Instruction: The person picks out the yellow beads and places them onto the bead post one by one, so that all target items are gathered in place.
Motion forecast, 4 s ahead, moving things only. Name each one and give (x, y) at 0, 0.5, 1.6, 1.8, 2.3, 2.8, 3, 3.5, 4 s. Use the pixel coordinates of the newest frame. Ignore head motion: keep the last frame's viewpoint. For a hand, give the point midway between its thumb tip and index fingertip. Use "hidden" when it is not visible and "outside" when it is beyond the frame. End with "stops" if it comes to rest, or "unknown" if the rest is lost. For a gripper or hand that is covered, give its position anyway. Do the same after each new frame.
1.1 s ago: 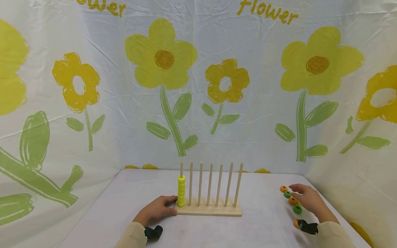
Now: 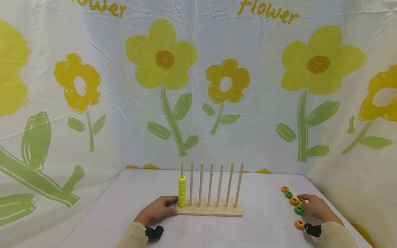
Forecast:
yellow bead: (301, 201) (302, 204) (298, 198) (294, 196) (283, 185) (275, 176) (272, 172) (260, 166) (244, 160)
right hand: (303, 204) (304, 207) (296, 200) (293, 198) (282, 188) (273, 179) (270, 175) (259, 168) (244, 161)

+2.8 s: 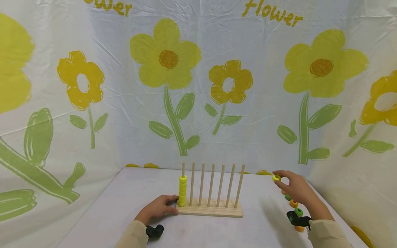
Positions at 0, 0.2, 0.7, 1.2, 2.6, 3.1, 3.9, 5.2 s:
yellow bead: (277, 178) (273, 174) (262, 167) (246, 161) (206, 157) (192, 158) (184, 160) (183, 174)
right hand: (275, 180) (271, 176) (261, 169) (245, 162) (204, 157) (191, 159) (183, 161) unknown

